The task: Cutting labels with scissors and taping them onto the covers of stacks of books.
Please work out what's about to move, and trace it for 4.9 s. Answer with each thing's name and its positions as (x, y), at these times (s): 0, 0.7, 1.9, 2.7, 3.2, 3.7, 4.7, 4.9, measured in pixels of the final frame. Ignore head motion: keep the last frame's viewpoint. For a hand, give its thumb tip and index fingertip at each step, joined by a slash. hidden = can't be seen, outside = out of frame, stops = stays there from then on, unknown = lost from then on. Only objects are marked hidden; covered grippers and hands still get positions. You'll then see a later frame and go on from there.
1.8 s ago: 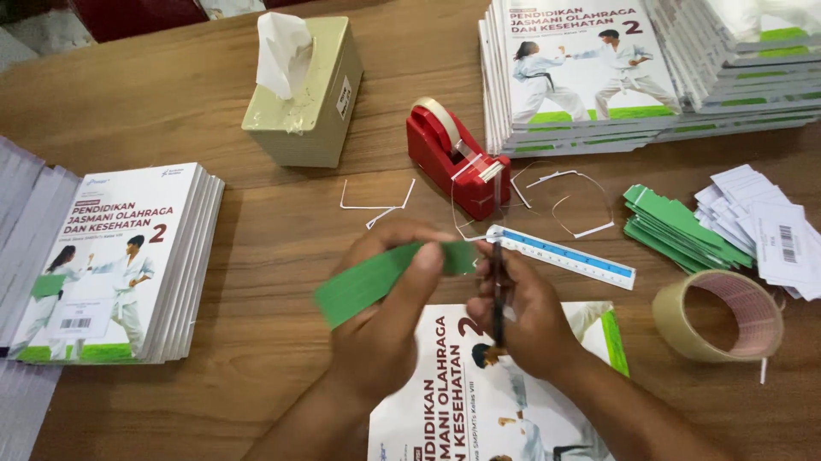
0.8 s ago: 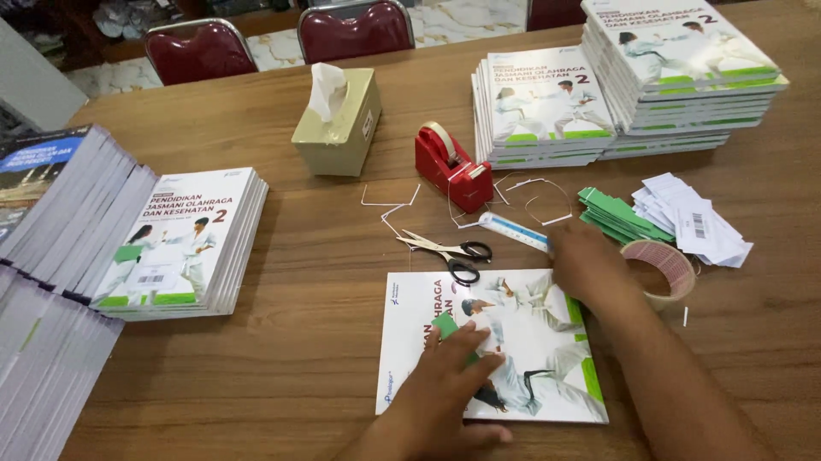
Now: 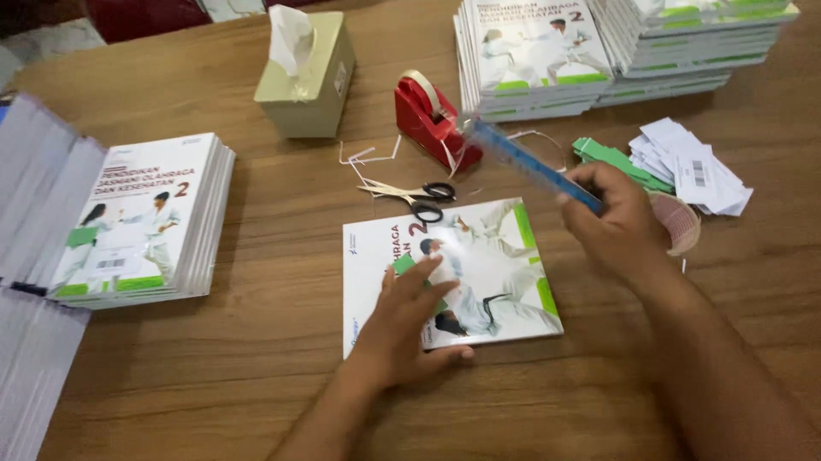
green paper label: (407, 266) (479, 326) (485, 327) (488, 331) (488, 334) (488, 335) (490, 342) (490, 341)
blue and white ruler: (536, 168) (557, 298) (548, 325) (553, 337) (554, 339) stops
left hand: (469, 357)/(457, 285) (489, 358)/(481, 314) (491, 352)/(482, 314) (493, 358)/(483, 311) (497, 360)/(483, 310) (498, 364)/(484, 311) (499, 370)/(485, 315) (500, 371)/(486, 315)
right hand: (561, 201)/(562, 192) (575, 308)/(562, 285) (585, 334)/(563, 294) (589, 349)/(575, 322) (591, 353)/(572, 322) (592, 353)/(574, 325) stops

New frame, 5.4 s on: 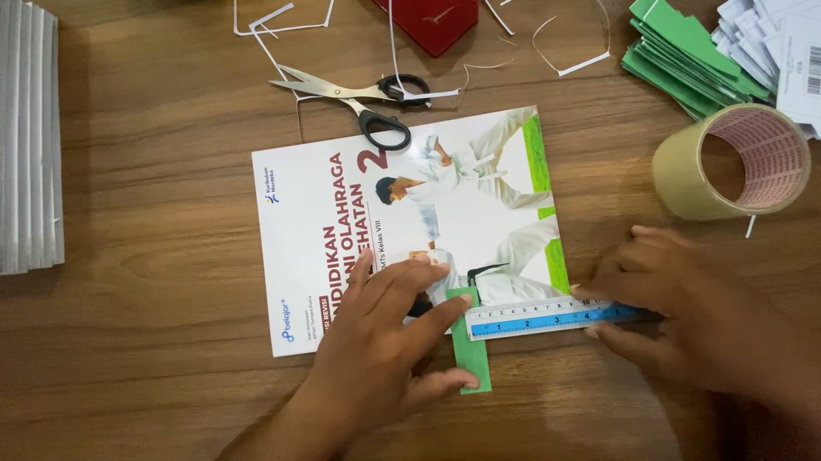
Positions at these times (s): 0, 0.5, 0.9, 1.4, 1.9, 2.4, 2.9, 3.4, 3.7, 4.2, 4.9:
blue and white ruler: (553, 315) (553, 316) (550, 318) (551, 318) (552, 317) (551, 316) (551, 316) (570, 338) (577, 400) (488, 260) (484, 242)
left hand: (478, 384)/(467, 304) (480, 386)/(468, 303) (466, 359)/(465, 305) (467, 359)/(465, 301) (474, 365)/(466, 302) (473, 365)/(466, 302) (473, 366)/(465, 302) (465, 363)/(462, 300) (468, 365)/(460, 300) (471, 369)/(463, 305) (475, 360)/(465, 297)
right hand: (599, 338)/(581, 300) (601, 339)/(578, 300) (600, 341)/(577, 301) (601, 341)/(579, 302) (600, 339)/(577, 299) (601, 339)/(576, 298) (600, 338)/(579, 299) (624, 366)/(591, 304) (636, 359)/(585, 329) (502, 241)/(495, 203) (511, 320)/(492, 276)

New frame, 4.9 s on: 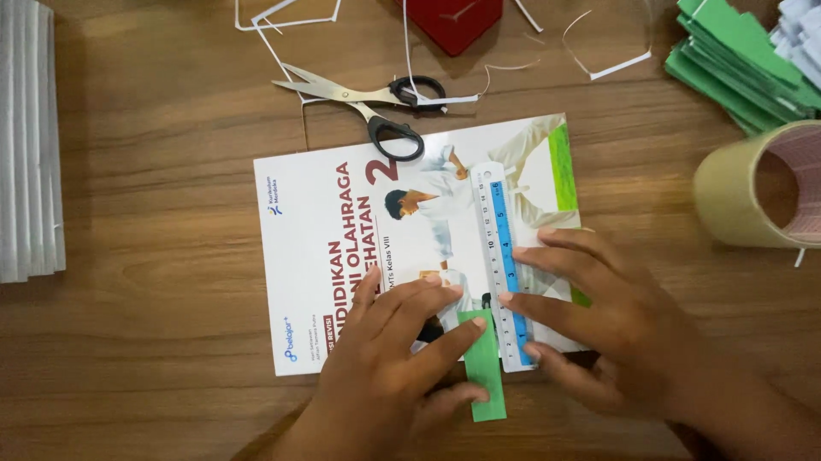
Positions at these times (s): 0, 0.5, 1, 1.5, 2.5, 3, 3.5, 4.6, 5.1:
green paper label: (482, 365) (483, 356) (483, 352) (486, 350) (488, 348) (486, 352) (482, 354) (467, 325) (468, 318)
blue and white ruler: (503, 266) (505, 267) (507, 269) (510, 270) (511, 272) (509, 270) (507, 228) stops
thin white paper offcut: (408, 54) (408, 54) (408, 54) (408, 54) (408, 54) (408, 54) (408, 54) (408, 54) (385, 38)
left hand: (490, 397)/(480, 328) (488, 385)/(479, 321) (490, 384)/(483, 320) (491, 381)/(486, 319) (495, 380)/(489, 317) (494, 385)/(487, 317) (488, 384)/(480, 317) (452, 334)/(463, 321) (451, 331)/(464, 318)
right hand: (530, 353)/(511, 305) (515, 367)/(509, 303) (520, 376)/(510, 306) (520, 374)/(514, 304) (521, 377)/(519, 303) (525, 371)/(519, 300) (538, 322)/(533, 238) outside (400, 11)/outside

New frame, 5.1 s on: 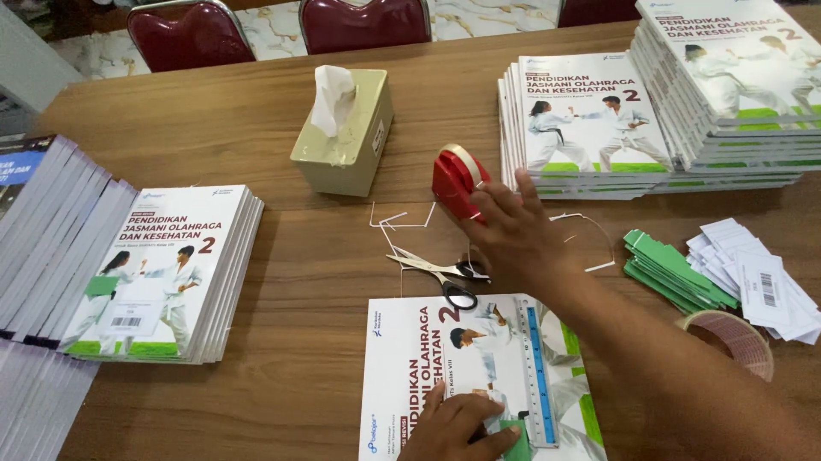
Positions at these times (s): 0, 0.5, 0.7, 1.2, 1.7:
thin white paper offcut: (470, 256) (480, 267) (484, 272) (494, 282) (494, 282)
right hand: (474, 243)/(470, 218) (445, 253)/(433, 233) (429, 268)/(421, 224) (503, 206)/(505, 213) (512, 208)/(512, 200)

